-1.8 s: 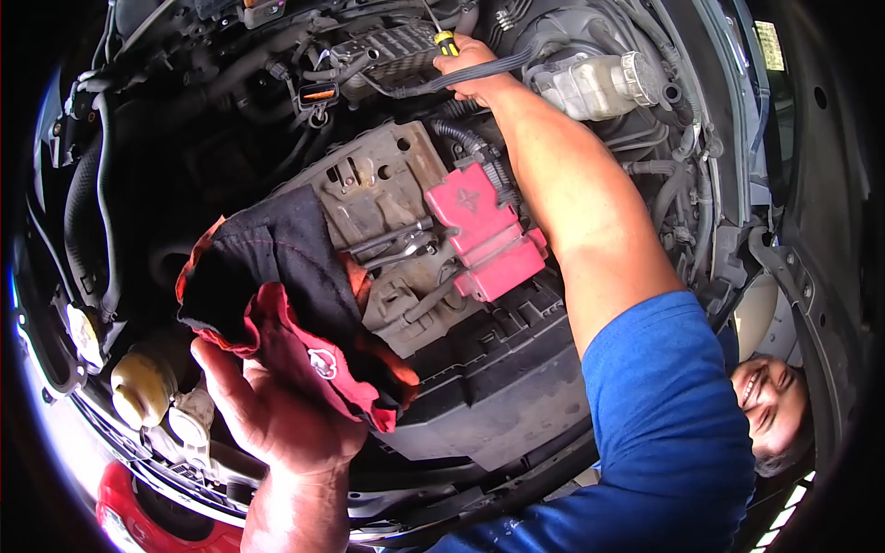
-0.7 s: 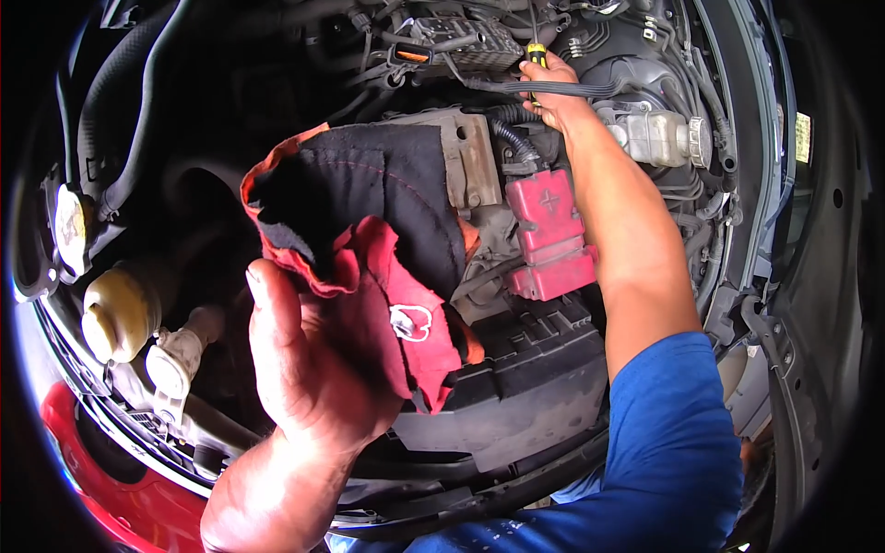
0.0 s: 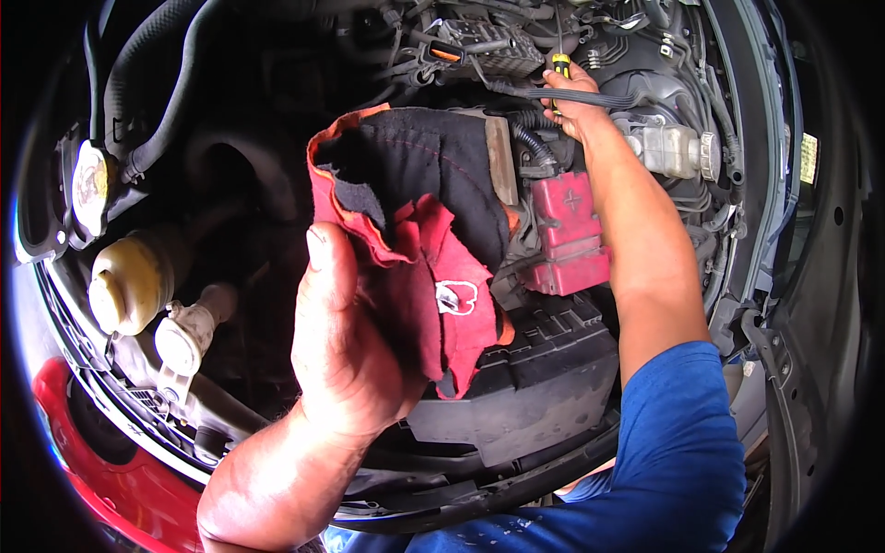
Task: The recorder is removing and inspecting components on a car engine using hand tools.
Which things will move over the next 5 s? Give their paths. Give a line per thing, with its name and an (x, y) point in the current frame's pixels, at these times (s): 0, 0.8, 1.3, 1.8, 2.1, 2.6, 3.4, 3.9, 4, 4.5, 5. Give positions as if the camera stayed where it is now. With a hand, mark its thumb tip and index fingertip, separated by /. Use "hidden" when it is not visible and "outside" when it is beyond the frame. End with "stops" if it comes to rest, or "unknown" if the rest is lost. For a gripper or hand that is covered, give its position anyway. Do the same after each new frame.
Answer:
red and black rag: (422, 228) (421, 233) (432, 261) (416, 258) (426, 263) (342, 237) (466, 245) (455, 251) (456, 248) (448, 243) (444, 244)
yellow and black screwdriver: (560, 64) (559, 62) (577, 131) (663, 292) (564, 435) (549, 434) (566, 44) (556, 28) (559, 30) (543, 35) (546, 36)
left hand: (302, 229)/(389, 178) (336, 216)/(423, 171) (307, 221)/(412, 185) (260, 207)/(380, 151) (263, 192)/(420, 136) (222, 201)/(352, 158) (413, 208)/(460, 179) (407, 223)/(451, 180) (407, 225)/(448, 175) (388, 224)/(434, 164) (389, 227)/(432, 165)
right hand: (544, 71)/(545, 67) (543, 71)/(545, 70) (564, 141)/(564, 142) (650, 324)/(645, 300) (560, 468)/(567, 400) (572, 457)/(554, 416) (572, 58)/(580, 70) (557, 42)/(566, 22) (556, 47)/(562, 22) (539, 44)/(533, 31) (545, 38)/(538, 32)

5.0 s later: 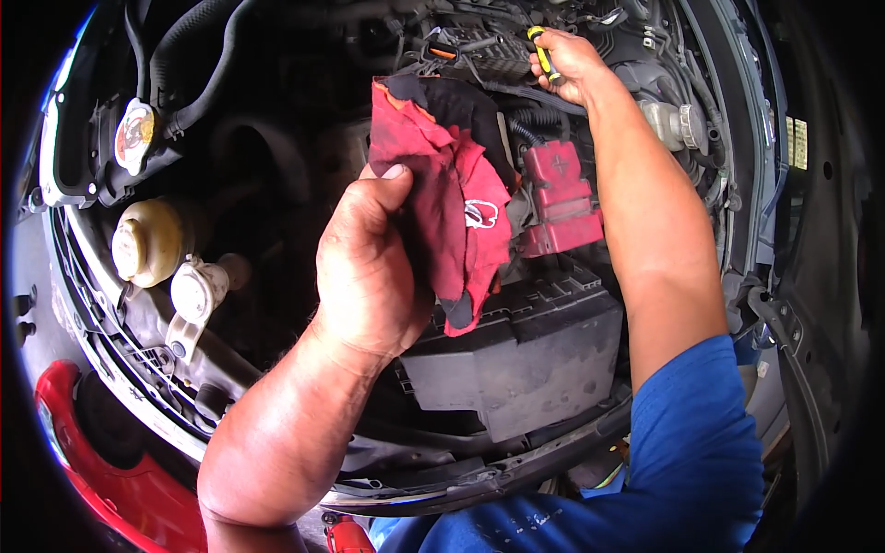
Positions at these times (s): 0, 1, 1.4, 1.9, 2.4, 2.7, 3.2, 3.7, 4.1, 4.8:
red and black rag: (445, 194) (443, 190) (443, 189) (442, 188) (427, 179) (406, 175) (388, 172) (369, 161) (376, 173) (426, 168)
yellow and black screwdriver: (536, 36) (539, 40) (538, 35) (540, 36) (571, 59) (651, 216) (538, 365) (646, 186) (504, 33) (488, 37)
left hand: (397, 173)/(434, 130) (392, 173)/(431, 135) (393, 175)/(430, 133) (392, 173)/(430, 127) (359, 152)/(435, 118) (326, 145)/(401, 107) (309, 141)/(386, 103) (293, 144)/(369, 109) (305, 144)/(385, 125) (356, 144)/(428, 130)
right hand: (535, 38)/(530, 34) (539, 39)/(532, 38) (541, 38)/(533, 34) (542, 37)/(534, 35) (580, 65)/(562, 54) (672, 261)/(647, 180) (554, 396)/(550, 340) (658, 233)/(645, 173) (513, 52)/(507, 21) (489, 49)/(486, 23)

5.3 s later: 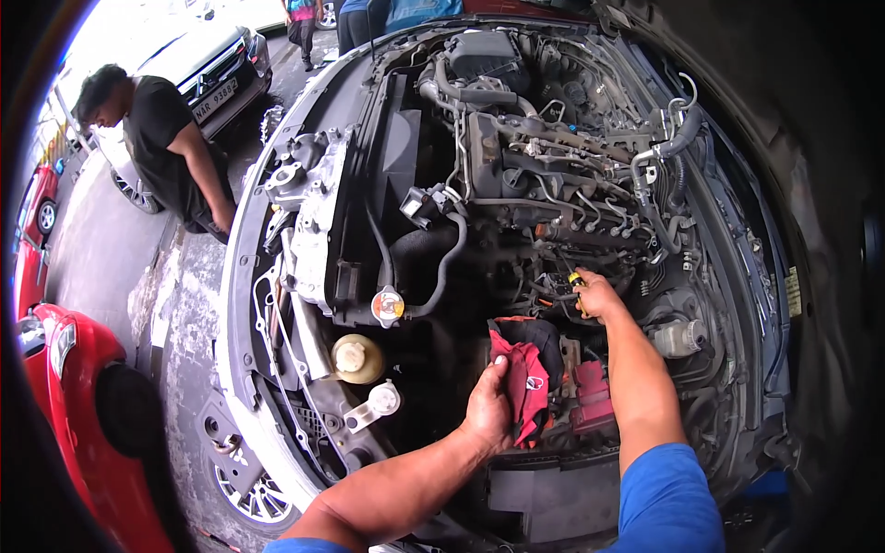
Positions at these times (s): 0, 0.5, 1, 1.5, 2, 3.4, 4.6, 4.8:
yellow and black screwdriver: (575, 279) (575, 276) (568, 274) (575, 286) (563, 277) (560, 279) (630, 404) (609, 440)
left hand: (498, 356)/(533, 355) (493, 348)/(525, 343) (493, 350)/(522, 342) (502, 355)/(533, 355) (501, 353)/(531, 350) (497, 352)/(533, 348) (490, 346)/(530, 334) (492, 348)/(534, 336)
right hand: (575, 290)/(575, 270) (577, 281)/(570, 274) (566, 290)/(565, 261) (573, 297)/(576, 272) (570, 293)/(573, 270) (566, 295)/(565, 270) (645, 431)/(638, 385) (619, 469)/(618, 423)

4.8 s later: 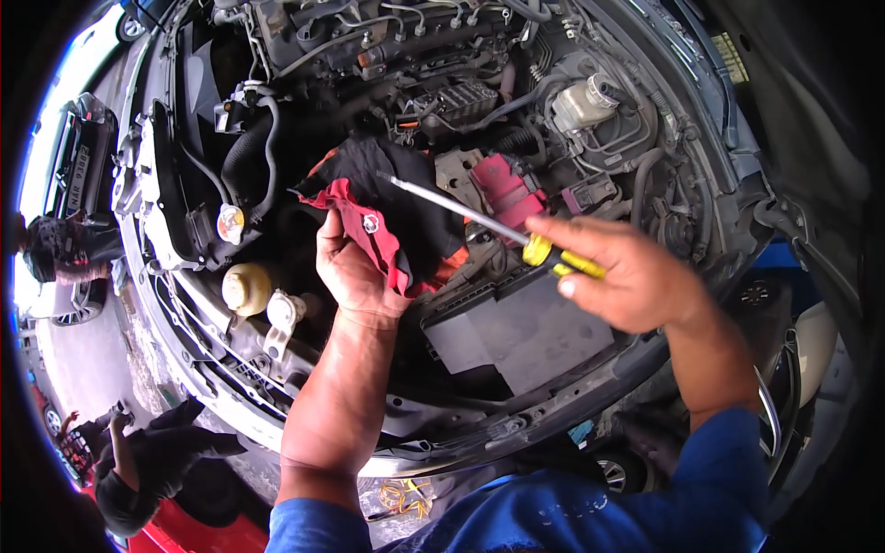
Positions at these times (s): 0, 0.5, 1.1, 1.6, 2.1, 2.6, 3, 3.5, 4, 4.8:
red and black rag: (384, 214) (373, 220) (388, 194) (207, 376) (249, 456) (235, 475) (284, 483) (304, 495) (297, 492) (237, 488)
yellow and black screwdriver: (535, 249) (508, 310) (598, 287) (405, 339) (280, 486) (256, 391) (137, 281) (135, 219) (162, 254) (113, 308)
left hand: (338, 203)/(381, 164) (341, 212)/(375, 187) (378, 203)/(372, 174) (211, 383)/(186, 353) (263, 455)/(226, 446) (239, 485)/(222, 471) (288, 492)/(268, 474) (308, 502)/(290, 490) (300, 503)/(283, 486) (237, 502)/(227, 470)
right hand: (569, 283)/(534, 223) (541, 340)/(508, 285) (616, 326)/(598, 261) (439, 386)/(384, 311) (323, 481)/(286, 459) (294, 407)/(264, 375) (150, 299)/(152, 270) (147, 250)/(150, 226) (164, 257)/(172, 252) (156, 408)/(142, 367)

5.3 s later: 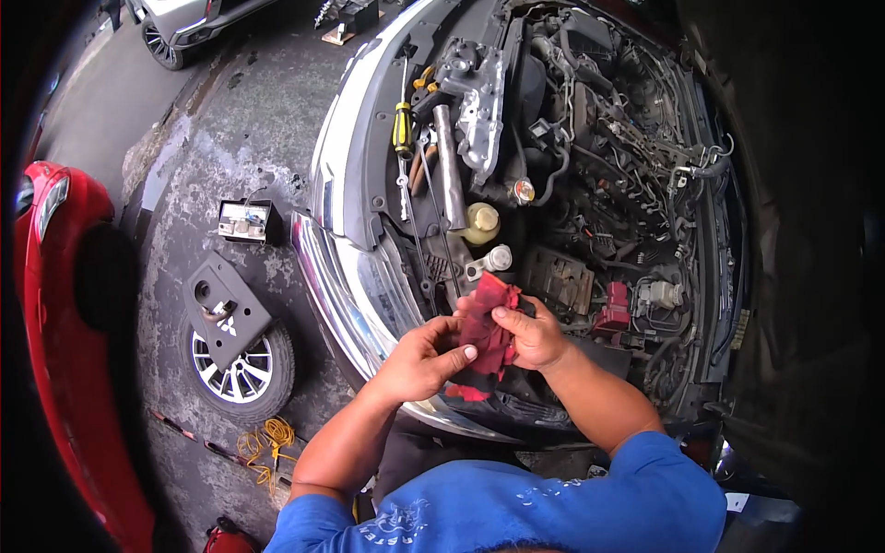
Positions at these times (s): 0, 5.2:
red and black rag: (484, 332) (598, 220)
left hand: (467, 341)/(467, 321) (325, 212)/(318, 199)
right hand: (497, 309)/(472, 291) (615, 217)/(615, 213)

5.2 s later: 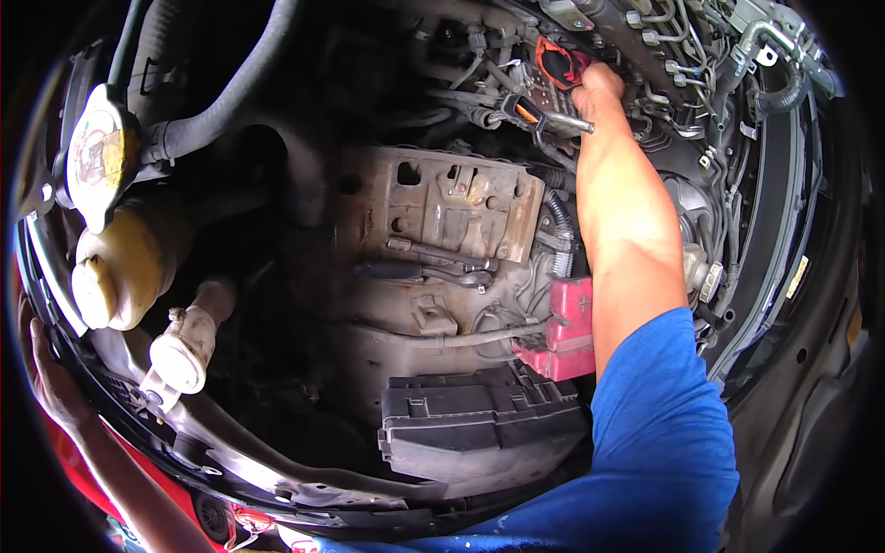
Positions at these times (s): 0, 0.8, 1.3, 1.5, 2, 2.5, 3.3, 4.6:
red and black rag: (561, 64) (568, 40) (550, 71) (550, 77) (548, 80) (545, 81) (561, 48) (543, 34)
right hand: (595, 63)/(593, 56) (599, 42)/(598, 29) (582, 78)/(579, 75) (579, 79)/(582, 77) (595, 67)/(578, 70) (558, 59)/(550, 68) (583, 42)/(590, 41) (557, 30)/(557, 26)

